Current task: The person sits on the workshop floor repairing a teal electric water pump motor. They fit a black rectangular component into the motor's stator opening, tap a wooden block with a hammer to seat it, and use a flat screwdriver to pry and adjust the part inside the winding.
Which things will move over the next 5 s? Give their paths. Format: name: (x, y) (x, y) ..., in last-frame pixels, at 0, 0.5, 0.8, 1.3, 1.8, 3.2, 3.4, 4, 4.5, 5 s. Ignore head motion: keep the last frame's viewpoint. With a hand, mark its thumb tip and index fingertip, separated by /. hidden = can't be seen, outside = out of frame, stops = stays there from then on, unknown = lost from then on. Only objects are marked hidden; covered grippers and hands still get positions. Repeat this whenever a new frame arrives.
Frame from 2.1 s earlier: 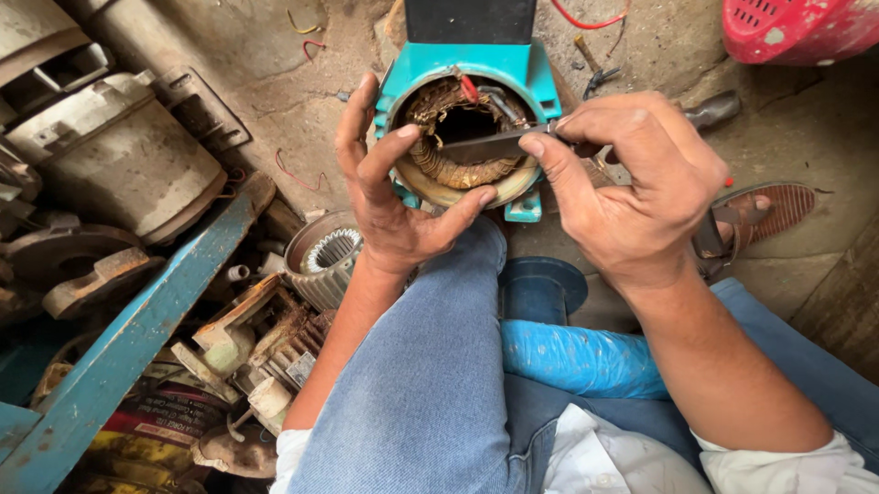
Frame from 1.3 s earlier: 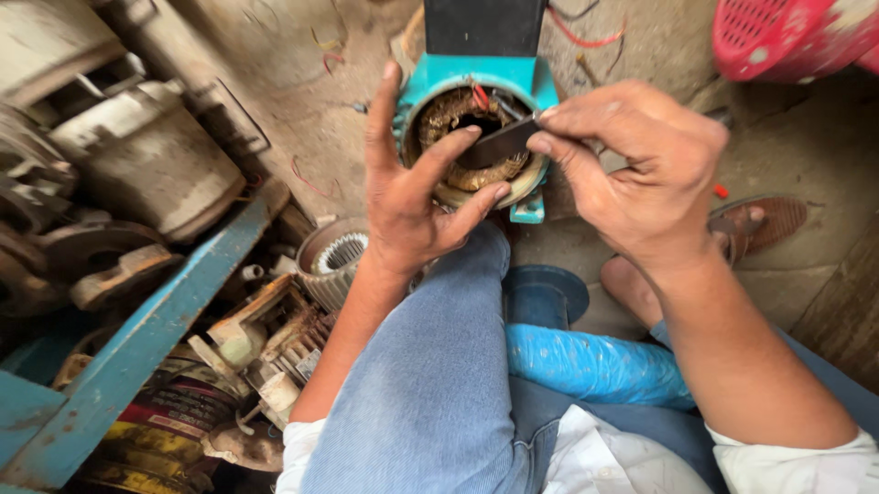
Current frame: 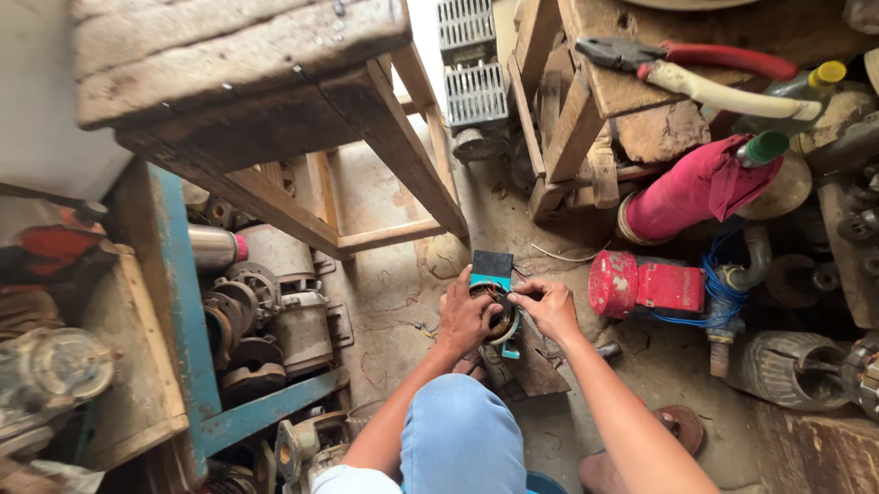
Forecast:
flat black metal blade: (500, 298) (496, 323) (497, 321) (496, 321) (499, 325) (506, 317) (510, 318) (518, 321) stops
wooden-handled ball-peen hammer: (608, 362) (608, 362) (608, 362) (608, 362) (608, 362) (611, 379) (618, 361) (641, 293) (571, 309) (548, 302)
left hand: (504, 302)/(499, 294) (417, 306)/(433, 291) (405, 331)/(421, 314) (409, 327)/(423, 315) (480, 331)/(471, 328) (508, 318)/(493, 312) (507, 323)/(493, 316) (505, 330)/(495, 321) stops
right hand: (499, 288)/(507, 280) (514, 317)/(520, 311) (513, 322)/(523, 319) (511, 322)/(522, 318) (515, 326)/(523, 318) (598, 378)/(626, 368) (623, 370)/(620, 379) (648, 304)/(626, 337) (560, 335)/(563, 337) (534, 324)/(540, 325)

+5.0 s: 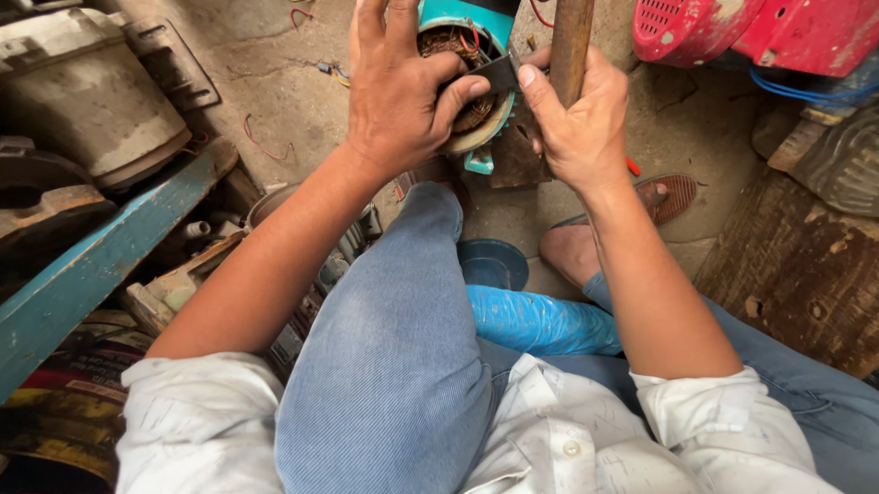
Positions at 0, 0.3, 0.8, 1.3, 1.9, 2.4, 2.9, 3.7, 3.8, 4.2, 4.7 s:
teal pump motor housing: (470, 66) (469, 66) (485, 91) (489, 57) (482, 52) (483, 50) (488, 66) (487, 66) (489, 65) (490, 69) (488, 75)
flat black metal blade: (492, 77) (494, 81) (499, 78) (500, 84) (497, 64) (499, 66) (497, 91) (512, 95) (515, 91) (513, 96) (513, 102)
wooden-handled ball-peen hammer: (571, 41) (631, 62) (661, 89) (688, 114) (651, 89) (618, 77) (638, 110) (623, 118) (630, 113) (689, 122) hidden
left hand: (479, 89)/(454, 77) (481, 92)/(450, 79) (489, 86)/(457, 83) (487, 85)/(476, 52) (493, 71)/(480, 54) (487, 77)/(469, 66) (476, 101)/(463, 92) (501, 106)/(472, 97) (503, 106)/(473, 99) (498, 111)/(465, 109) (498, 115)/(466, 104)
right hand: (529, 77)/(537, 76) (629, 100)/(595, 111) (822, 114)/(739, 137) (687, 146)/(632, 171) (647, 122)/(607, 139) (614, 114)/(589, 133) (643, 145)/(617, 162) (630, 146)/(599, 178) (634, 145)/(604, 177) (682, 163)/(636, 175) (845, 159)/(778, 153)

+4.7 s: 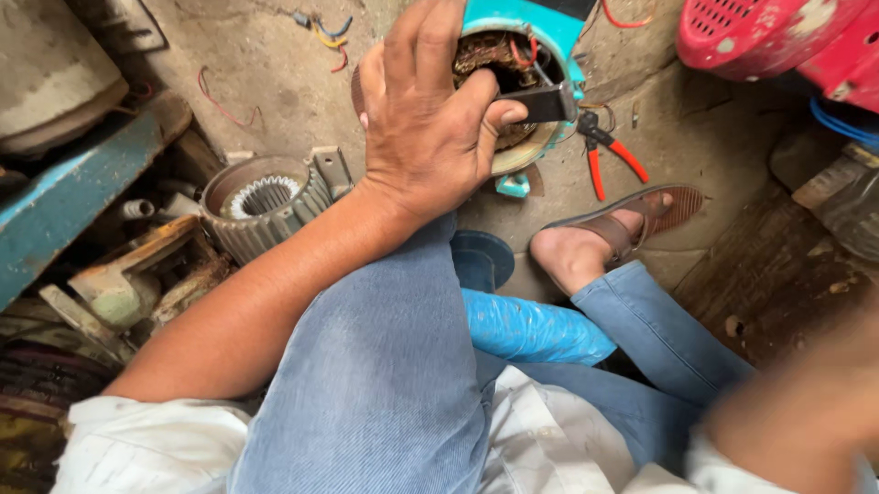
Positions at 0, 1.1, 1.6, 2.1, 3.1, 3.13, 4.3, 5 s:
teal pump motor housing: (514, 69) (521, 76) (526, 80) (527, 72) (504, 79) (507, 85) (527, 69) (526, 68)
flat black metal blade: (538, 104) (540, 112) (549, 111) (546, 113) (516, 122) (516, 123) (540, 113) (532, 109)
wooden-handled ball-peen hammer: hidden (693, 165) (790, 234) outside (634, 175) (660, 165) (807, 314) (666, 207)
left hand: (519, 119)/(479, 98) (535, 126)/(484, 104) (536, 130)/(491, 99) (535, 124)/(489, 96) (525, 121)/(485, 94) (523, 122)/(485, 95) (521, 117)/(481, 98) (518, 103)/(480, 90)
right hand: outside/(853, 221) (700, 217)/(652, 234) outside/(821, 272) outside/(860, 288) (690, 230)/(670, 241) (664, 220)/(651, 238) (764, 246)/(718, 241) (784, 269)/(759, 259)

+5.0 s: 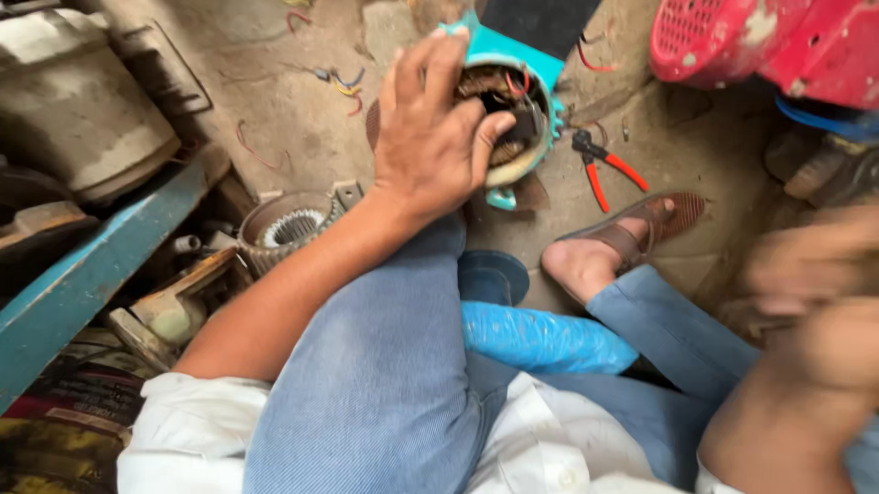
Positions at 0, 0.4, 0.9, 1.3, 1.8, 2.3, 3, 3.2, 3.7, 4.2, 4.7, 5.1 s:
teal pump motor housing: (508, 93) (495, 97) (498, 90) (496, 82) (496, 86) (468, 115) (456, 132) (465, 115) (474, 115) (474, 116) (474, 116) (468, 106)
flat black metal blade: (515, 126) (494, 124) (494, 124) (491, 115) (588, 99) (621, 35) outside outside (554, 121) (523, 127) (521, 128) (509, 124)
wooden-handled ball-peen hammer: (654, 204) (611, 178) (602, 189) (596, 196) stops
left hand: (504, 122)/(471, 115) (516, 168)/(463, 81) (523, 197)/(444, 41) (507, 189)/(447, 35) (514, 205)/(451, 24) (490, 21)/(506, 15) (342, 86)/(382, 46) (351, 69)/(390, 66) (362, 71)/(388, 55) (365, 77)/(391, 57) (366, 81)/(392, 60) (366, 22)/(396, 23)
right hand: (766, 248)/(745, 242) (600, 192)/(628, 184) (549, 155)/(558, 116) (536, 123)/(532, 86) (634, 114)/(661, 57) (614, 57)/(628, 38) (505, 20)/outside outside/(488, 28) (592, 124)/(603, 101) (544, 137)/(553, 114) (539, 143)/(551, 115) (521, 136)/(535, 101)

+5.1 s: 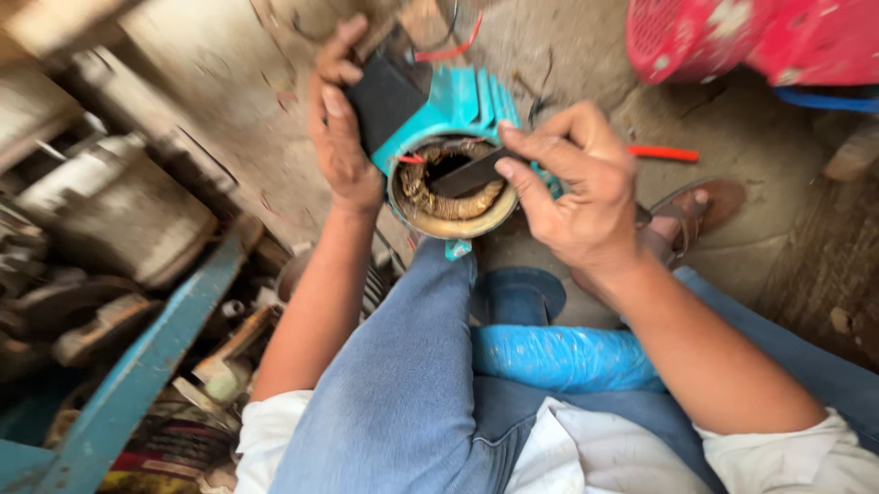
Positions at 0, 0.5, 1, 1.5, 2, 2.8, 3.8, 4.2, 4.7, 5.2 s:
teal pump motor housing: (445, 148) (447, 137) (458, 156) (448, 137) (458, 161) (448, 184) (438, 124) (447, 139) (455, 126) (457, 149)
wooden block: hidden (512, 239) (512, 239) (512, 239) (512, 239) (512, 239) (512, 239) (510, 221) (521, 200) (524, 224)
left hand: (327, 94)/(362, 82) (315, 199)/(261, 121) (484, 293)/(413, 212) (470, 198)/(386, 101) (477, 214)/(405, 125) (477, 290)/(409, 215) (346, 164)/(287, 85) (392, 145)/(412, 96) (421, 167)/(414, 77) (429, 149)/(413, 141)
right hand: (504, 167)/(507, 133) (488, 116)/(493, 72) (551, 121)/(561, 36) (675, 210)/(696, 141) (705, 236)/(741, 157) (683, 191)/(712, 116) (615, 261)/(620, 215) (503, 220)/(535, 173) (501, 209)/(552, 163) (542, 148)/(559, 129)

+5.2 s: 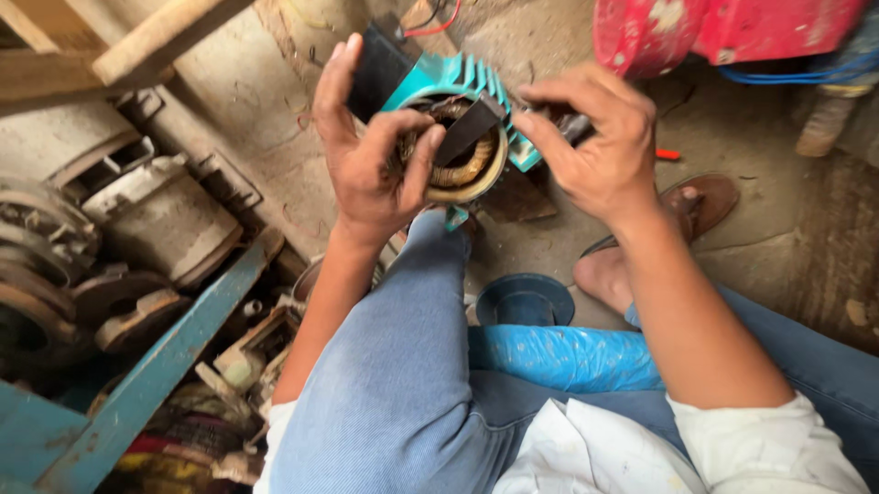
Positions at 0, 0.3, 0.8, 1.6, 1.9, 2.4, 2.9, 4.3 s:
teal pump motor housing: (442, 121) (441, 124) (441, 124) (423, 138) (413, 148) (418, 143) (437, 132) (455, 99)
flat black metal blade: (468, 130) (459, 132) (468, 122) (470, 175) (436, 194) (443, 177) (468, 147) (465, 88)
left hand: (422, 129)/(407, 121) (385, 136)/(380, 132) (357, 143)/(354, 146) (306, 108)/(338, 127) (282, 114)/(321, 143) (289, 108)/(330, 138) (322, 83)/(359, 109) (483, 95)/(455, 96)
right hand: (521, 122)/(534, 103) (489, 124)/(494, 106) (498, 119)/(507, 115) (528, 155)/(538, 144) (498, 191)/(512, 183) (496, 190)/(514, 187) (502, 152)/(516, 150) (490, 81)/(497, 65)

